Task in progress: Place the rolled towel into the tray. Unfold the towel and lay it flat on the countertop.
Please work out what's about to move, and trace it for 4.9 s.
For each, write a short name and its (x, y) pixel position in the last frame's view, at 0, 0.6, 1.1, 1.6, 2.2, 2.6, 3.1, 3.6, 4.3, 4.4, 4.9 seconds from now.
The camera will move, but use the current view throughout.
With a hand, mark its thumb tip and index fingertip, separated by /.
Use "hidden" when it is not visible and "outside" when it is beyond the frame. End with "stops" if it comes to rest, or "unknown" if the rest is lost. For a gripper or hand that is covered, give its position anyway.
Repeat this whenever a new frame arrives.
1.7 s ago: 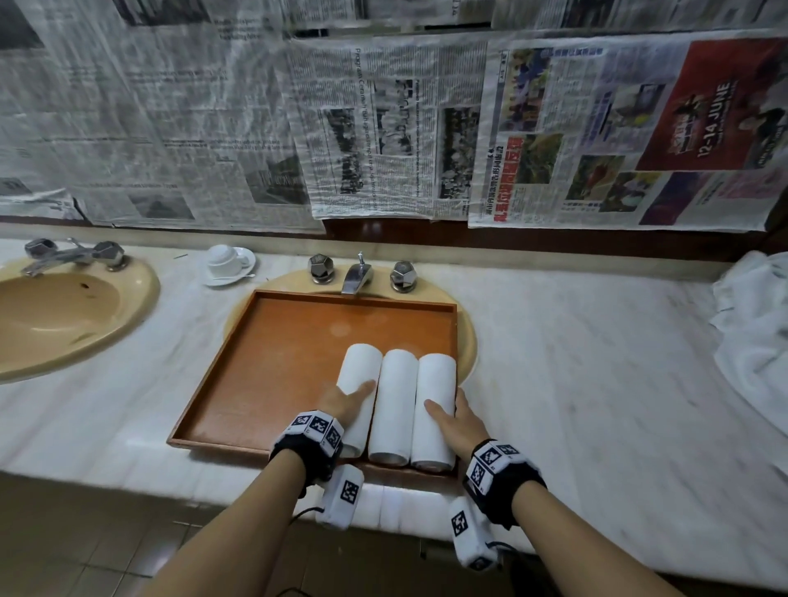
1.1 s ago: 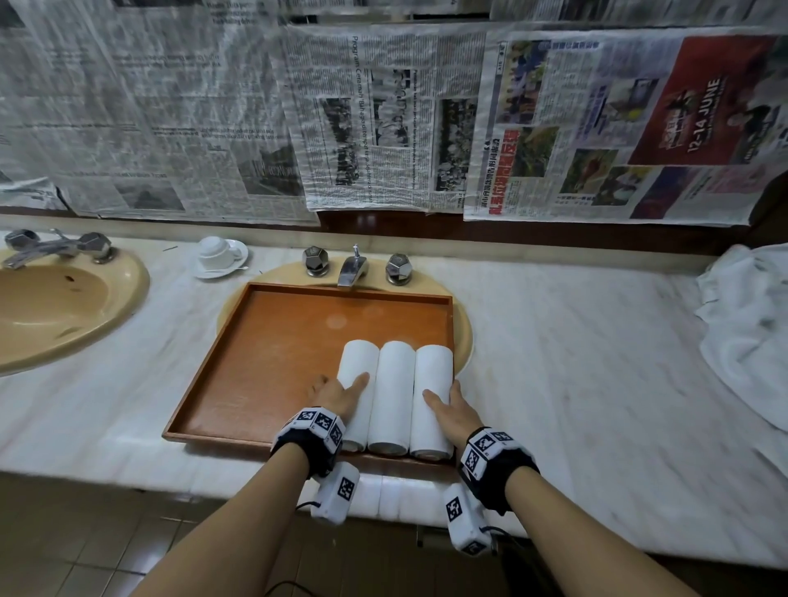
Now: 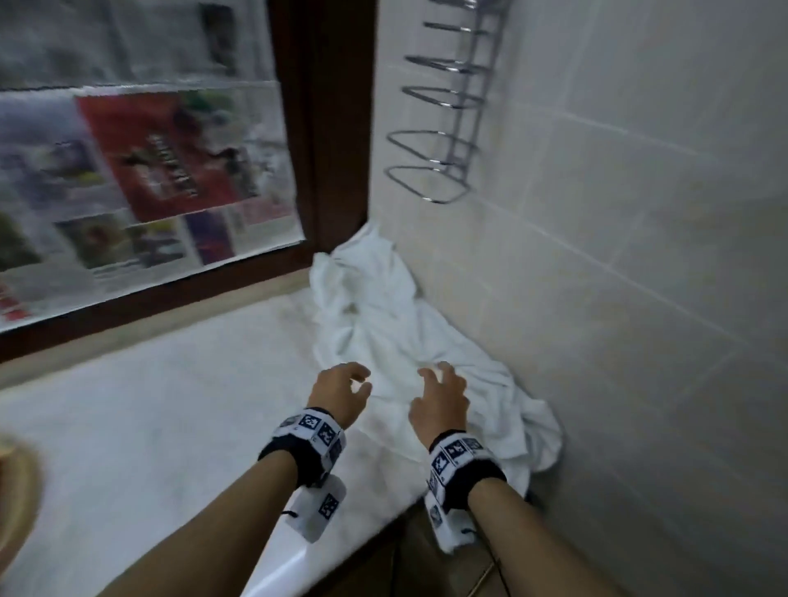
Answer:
white hand towel: (412, 357) (443, 377) (392, 302) (156, 192) (56, 181) (28, 150) outside (94, 316) (226, 464) stops
left hand: (368, 381)/(369, 374) (482, 383)/(495, 373) (322, 156)/(317, 157) outside outside outside unknown
right hand: (418, 397)/(420, 372) (502, 384)/(501, 375) (376, 123)/(380, 133) outside outside outside outside outside/(154, 8) (248, 448)/(256, 412) (245, 436)/(253, 402) (251, 455)/(259, 420)

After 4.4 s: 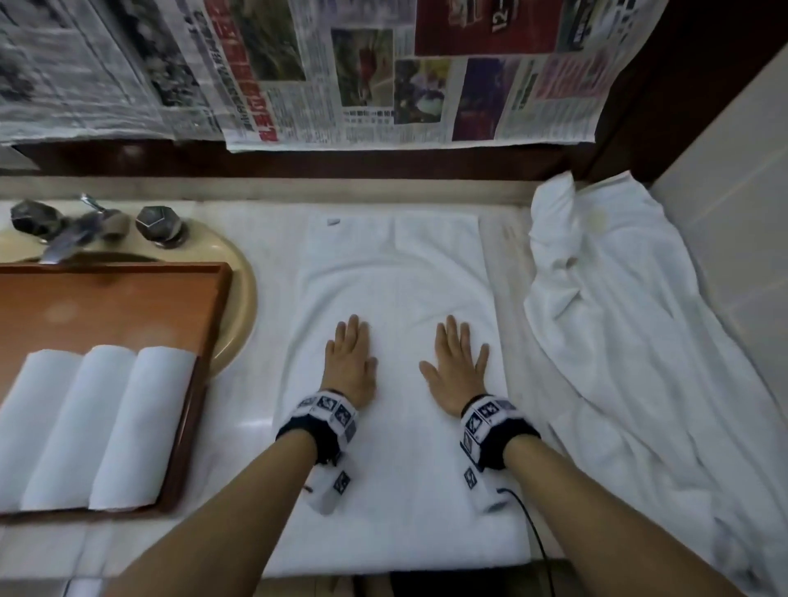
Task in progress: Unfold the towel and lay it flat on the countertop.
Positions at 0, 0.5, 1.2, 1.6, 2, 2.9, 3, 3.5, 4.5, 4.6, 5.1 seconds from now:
left hand: (366, 353)/(355, 321) (358, 381)/(335, 348) (335, 443)/(318, 406) (375, 484)/(368, 435) (300, 468)/(278, 426) (389, 333)/(376, 311) (402, 323)/(396, 300) (357, 266)/(345, 255) (384, 223)/(381, 215) (380, 223)/(377, 214) (338, 229)/(326, 213)
right hand: (426, 360)/(444, 325) (430, 389)/(447, 353) (448, 456)/(466, 414) (410, 489)/(414, 442) (473, 456)/(500, 422) (427, 342)/(443, 314) (413, 334)/(419, 304) (440, 285)/(453, 260) (401, 242)/(397, 220) (409, 241)/(406, 219) (435, 240)/(443, 215)

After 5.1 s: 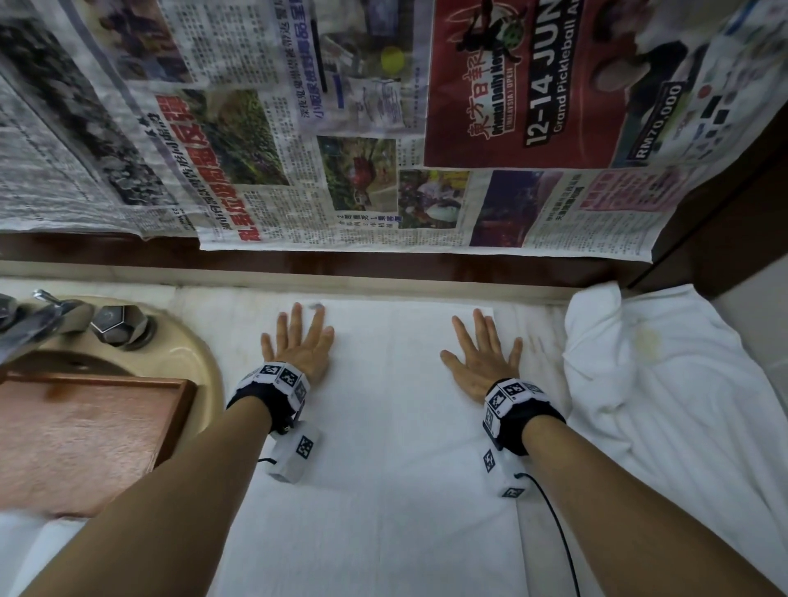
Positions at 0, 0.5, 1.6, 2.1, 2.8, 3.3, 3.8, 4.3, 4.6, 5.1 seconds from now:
white hand towel: (388, 446) (388, 446) (388, 446) (388, 446) (388, 446) (388, 446) (388, 446) (392, 501) (385, 511) (372, 530)
left hand: (330, 334)/(319, 310) (377, 394)/(373, 357) outside/(315, 569) outside outside/(341, 542) (305, 521)/(309, 460) (311, 433)/(302, 390) (291, 419)/(282, 378) (296, 417)/(290, 388) (418, 518)/(413, 527)
right hand: (445, 353)/(456, 319) (394, 408)/(402, 364) outside/(431, 567) outside outside/(387, 542) (435, 519)/(432, 467) (443, 417)/(449, 380) (488, 336)/(477, 328) (431, 332)/(425, 326) (371, 318)/(371, 319)

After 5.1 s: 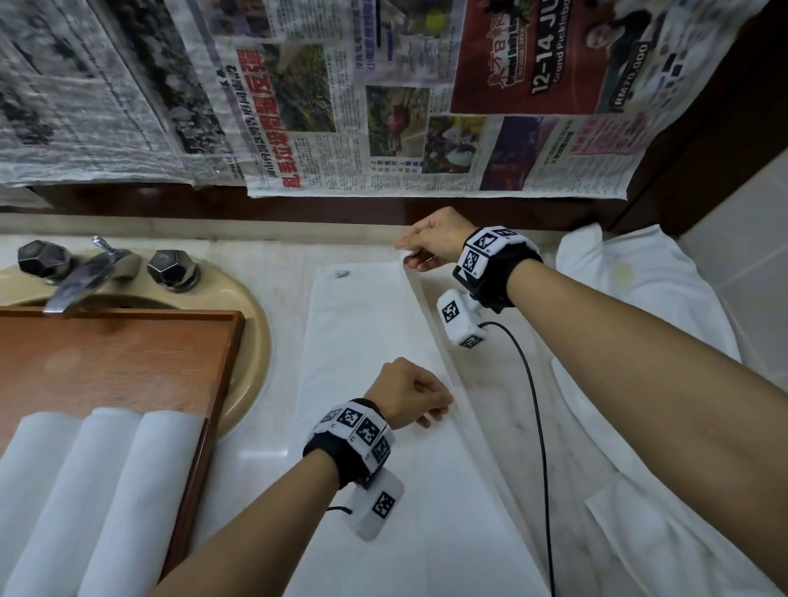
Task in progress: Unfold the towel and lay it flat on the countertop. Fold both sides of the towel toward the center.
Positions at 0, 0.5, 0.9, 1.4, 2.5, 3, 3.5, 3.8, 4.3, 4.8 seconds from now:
white hand towel: (400, 437) (400, 436) (377, 428) (356, 411) (359, 404) (357, 417) (358, 472) (353, 475) (350, 477) (348, 479)
left hand: (449, 398)/(445, 406) (451, 400)/(445, 412) (392, 352)/(384, 371) (303, 368)/(299, 391) (303, 352)/(303, 366) (304, 356)/(298, 372) (352, 465)/(352, 464) (357, 578)/(368, 571) outside outside
right hand: (403, 247)/(401, 250) (400, 254)/(403, 256) (391, 248)/(388, 250) (327, 262)/(331, 268) (329, 345)/(310, 316) (372, 329)/(373, 291) (397, 475)/(390, 439) (387, 538)/(392, 454) (386, 568)/(397, 462) (388, 566)/(400, 465)

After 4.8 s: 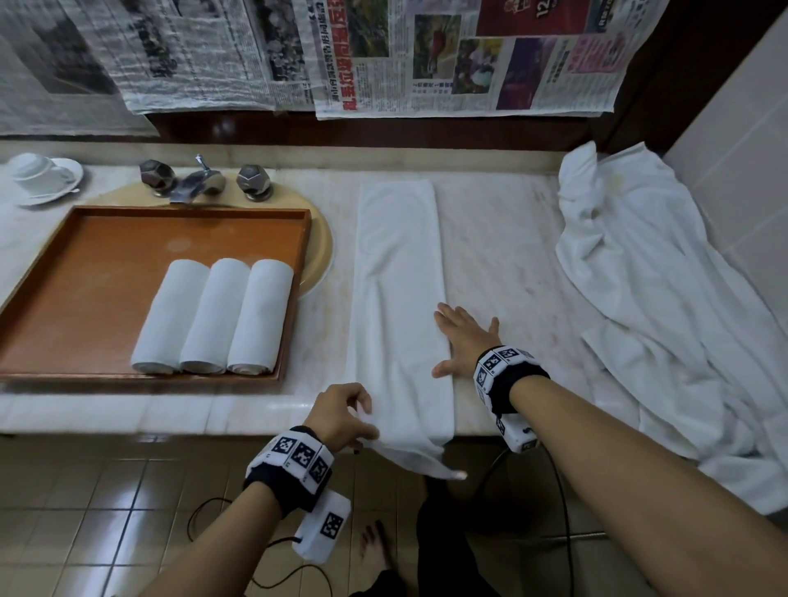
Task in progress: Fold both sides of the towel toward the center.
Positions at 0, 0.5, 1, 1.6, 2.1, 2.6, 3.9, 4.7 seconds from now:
left hand: (374, 436)/(363, 415) (363, 411)/(349, 420) (357, 410)/(348, 425) (349, 413)/(346, 418) (357, 386)/(341, 371) (359, 351)/(345, 336) (365, 255)/(349, 248) (386, 205)/(369, 197)
right hand: (432, 374)/(438, 313) (439, 370)/(451, 342) (442, 412)/(447, 423) (438, 408)/(458, 400) (436, 393)/(450, 358) (447, 360)/(442, 331) (438, 260)/(427, 252) (423, 260)/(435, 235)

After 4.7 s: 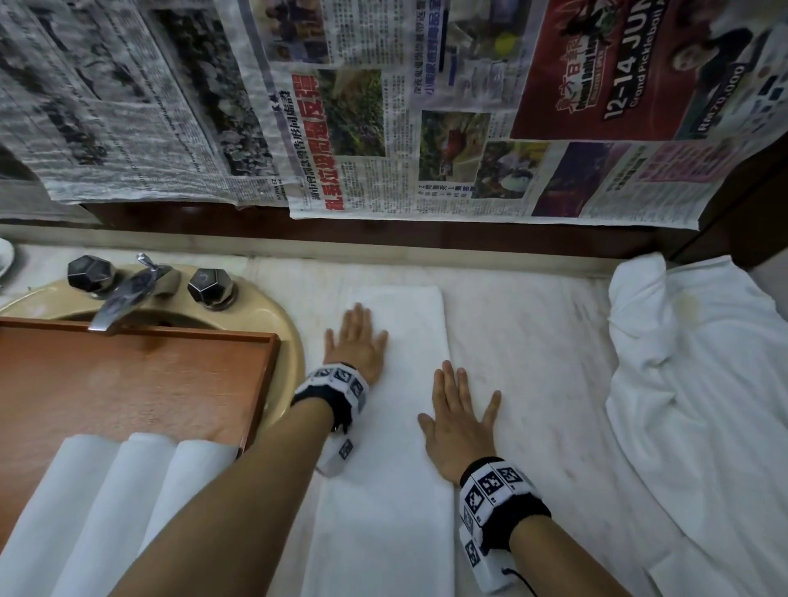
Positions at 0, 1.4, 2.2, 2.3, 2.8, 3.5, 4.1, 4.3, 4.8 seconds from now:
white hand towel: (392, 437) (392, 437) (401, 444) (401, 446) (402, 452) (400, 461) stops
left hand: (378, 330)/(358, 310) (373, 520)/(370, 468) outside outside outside outside outside outside (344, 588)/(312, 535)
right hand: (423, 412)/(442, 372) (428, 529)/(445, 472) outside/(458, 591) outside/(459, 591) outside/(458, 590) outside/(459, 587) outside/(456, 585) outside/(452, 580) outside/(457, 562)

